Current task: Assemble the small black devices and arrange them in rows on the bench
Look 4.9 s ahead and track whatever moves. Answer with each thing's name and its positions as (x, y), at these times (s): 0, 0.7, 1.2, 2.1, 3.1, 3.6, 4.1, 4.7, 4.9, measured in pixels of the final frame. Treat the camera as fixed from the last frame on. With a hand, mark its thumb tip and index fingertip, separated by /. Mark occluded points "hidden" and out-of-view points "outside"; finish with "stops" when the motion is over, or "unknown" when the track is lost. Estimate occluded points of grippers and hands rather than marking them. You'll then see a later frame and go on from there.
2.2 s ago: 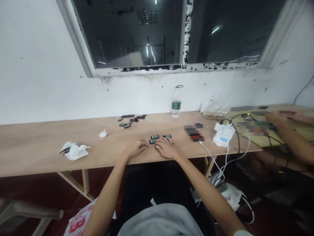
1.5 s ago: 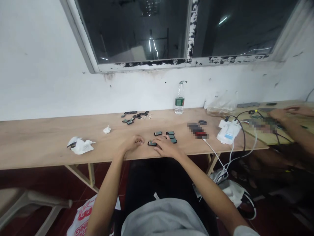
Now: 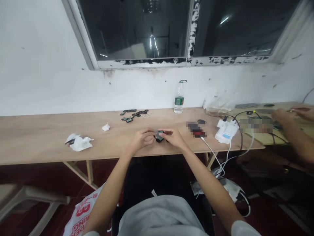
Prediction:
small black device with grey face: (159, 136) (160, 134) (158, 134) (160, 139) (161, 142) stops
left hand: (154, 138)/(158, 135) (154, 139)/(157, 136) (152, 137)/(154, 133) (139, 144)/(139, 137) (161, 145)/(162, 143) (160, 146)/(162, 144) (161, 145)/(162, 144) stops
right hand: (159, 134)/(157, 130) (159, 134)/(157, 130) (158, 133)/(158, 130) (165, 138)/(162, 137) (167, 143)/(163, 142) (164, 144)/(162, 145) (167, 141)/(165, 143) (165, 144)/(164, 145) (165, 143)/(164, 144)

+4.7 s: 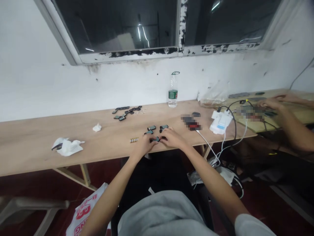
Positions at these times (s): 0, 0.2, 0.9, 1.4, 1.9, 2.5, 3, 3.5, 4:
small black device with grey face: (164, 127) (164, 127) (164, 127) (158, 127) (152, 127) (158, 129) (156, 134) (156, 133) hidden
left hand: (158, 142)/(157, 140) (158, 141)/(157, 140) (158, 141)/(158, 140) (156, 140)/(157, 139) (154, 139)/(156, 137) (154, 135)/(154, 133) (152, 138)/(154, 137) (152, 138)/(154, 136) (130, 130)/(130, 133)
right hand: (161, 140)/(160, 141) (160, 140)/(159, 140) (159, 140)/(157, 142) (154, 128)/(153, 129) (154, 130)/(153, 127) (158, 128)/(160, 127) (155, 133)/(157, 131) (154, 132)/(157, 131) (155, 125)/(155, 124)

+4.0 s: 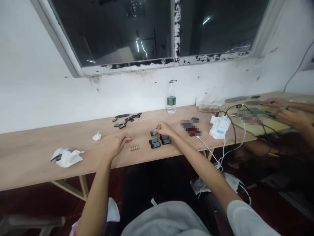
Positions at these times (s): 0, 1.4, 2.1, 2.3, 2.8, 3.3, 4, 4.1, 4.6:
small black device with grey face: (166, 141) (166, 141) (166, 141) (166, 141) (166, 141) (168, 141) (164, 137) (161, 139) (159, 140)
row of small batteries: (135, 148) (138, 147) (141, 145) (142, 145) (141, 144) (142, 144) hidden hidden hidden
left hand: (131, 138)/(131, 141) (140, 152)/(141, 144) (145, 145)/(147, 145) (145, 144)/(148, 145) (141, 148)/(142, 139) (139, 146)/(139, 144) (153, 142)/(155, 139) (154, 142)/(157, 138) (156, 142)/(157, 139)
right hand: (155, 132)/(156, 130) (170, 132)/(169, 132) (169, 135)/(167, 135) (169, 135)/(167, 136) (169, 137)/(170, 136) (168, 141)/(171, 142) (163, 138)/(164, 137) (161, 139)/(161, 137) (158, 139)/(157, 139)

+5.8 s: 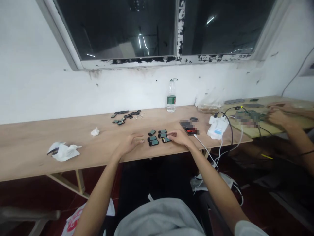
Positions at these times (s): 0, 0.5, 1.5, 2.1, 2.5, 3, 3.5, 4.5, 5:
small black device with grey face: (162, 136) (162, 136) (162, 136) (162, 136) (162, 136) (165, 135) (172, 134) (158, 134) (155, 135)
left hand: (144, 142)/(144, 137) (139, 145)/(138, 142) (151, 142)/(155, 138) (153, 146)/(153, 140) (155, 146)/(156, 141) (153, 144)/(153, 138) (138, 144)/(138, 141) (153, 139)/(154, 133) (152, 137)/(153, 134)
right hand: (168, 137)/(167, 136) (157, 145)/(155, 144) (156, 138)/(153, 137) (153, 142)/(151, 139) (167, 132)/(165, 132) (166, 135)/(165, 138) (174, 134)/(172, 132) (159, 133)/(158, 131) (155, 135)/(154, 132)

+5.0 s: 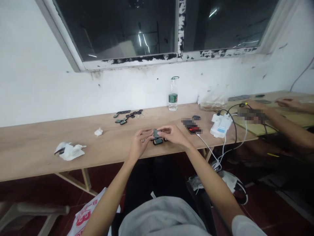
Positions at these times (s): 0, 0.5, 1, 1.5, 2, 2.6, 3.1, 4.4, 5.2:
small black device with grey face: (157, 134) (159, 132) (167, 134) hidden hidden hidden hidden hidden hidden
left hand: (153, 136)/(154, 133) (151, 135)/(151, 132) (144, 142)/(145, 138) (144, 142)/(144, 141) (147, 139)/(148, 137) (152, 138)/(152, 137) (151, 139)/(150, 135) (146, 136)/(147, 134) (150, 139)/(147, 133)
right hand: (157, 134)/(156, 131) (161, 131)/(159, 129) (170, 132)/(168, 131) (156, 136)/(156, 137) (153, 137)/(156, 135) (155, 136)/(156, 135) (155, 135)/(154, 134) (150, 130)/(152, 127) (151, 135)/(152, 133)

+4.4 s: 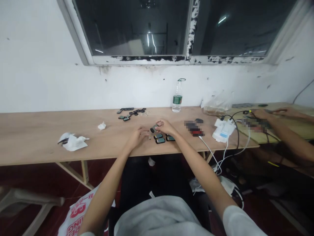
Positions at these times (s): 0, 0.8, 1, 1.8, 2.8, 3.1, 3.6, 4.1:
small black device with grey face: hidden hidden hidden (167, 130) (161, 134) (160, 134) (167, 131) (174, 130)
left hand: (149, 134)/(150, 132) (153, 137)/(150, 131) (153, 135)/(150, 129) (151, 138)/(153, 137) (155, 134)/(159, 131) (156, 135)/(157, 134) (159, 138)/(157, 134) (159, 144)/(160, 134)
right hand: (153, 128)/(155, 125) (155, 133)/(155, 131) (156, 128)/(156, 127) (167, 130)/(167, 131) (160, 132)/(162, 132) (159, 132)/(160, 132) (168, 128)/(167, 128) (175, 129)/(172, 128)

